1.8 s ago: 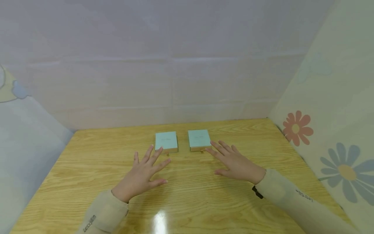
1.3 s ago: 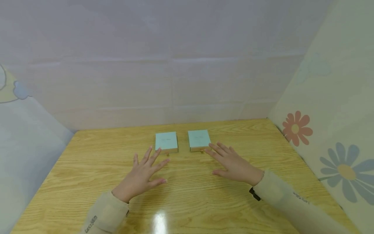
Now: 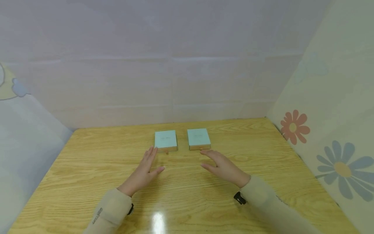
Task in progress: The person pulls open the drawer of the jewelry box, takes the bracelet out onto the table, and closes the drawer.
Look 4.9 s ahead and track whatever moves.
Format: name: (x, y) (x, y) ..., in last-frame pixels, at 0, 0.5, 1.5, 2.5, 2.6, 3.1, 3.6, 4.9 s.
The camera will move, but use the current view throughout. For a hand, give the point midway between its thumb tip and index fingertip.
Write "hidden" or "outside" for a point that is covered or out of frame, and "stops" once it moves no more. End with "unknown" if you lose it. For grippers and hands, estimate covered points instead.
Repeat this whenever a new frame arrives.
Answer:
right hand: (204, 159) (202, 159) (197, 160) (193, 160) (192, 160) (191, 161) (188, 161) (185, 161)

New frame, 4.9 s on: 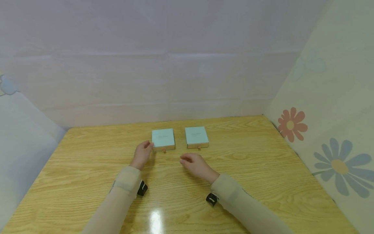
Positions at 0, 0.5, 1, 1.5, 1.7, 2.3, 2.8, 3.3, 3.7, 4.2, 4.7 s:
right hand: (183, 160) (182, 160) (181, 160) (179, 158) (178, 157) (176, 154) (173, 154) (169, 155) (166, 155) stops

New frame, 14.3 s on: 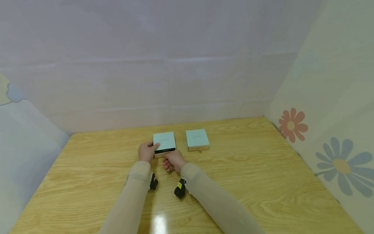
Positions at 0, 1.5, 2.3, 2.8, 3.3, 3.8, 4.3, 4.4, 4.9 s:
right hand: (166, 159) (166, 161) (166, 163) (166, 163) (166, 164) (166, 165) (166, 167) stops

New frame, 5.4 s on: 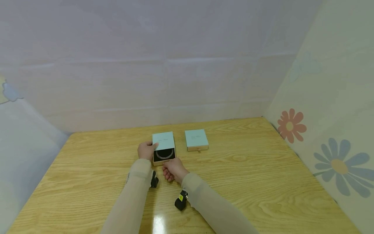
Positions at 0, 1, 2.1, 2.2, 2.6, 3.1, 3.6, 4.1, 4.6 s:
right hand: (166, 168) (166, 171) (166, 171) (166, 171) (166, 172) (167, 172) (168, 172) (168, 162) (166, 155)

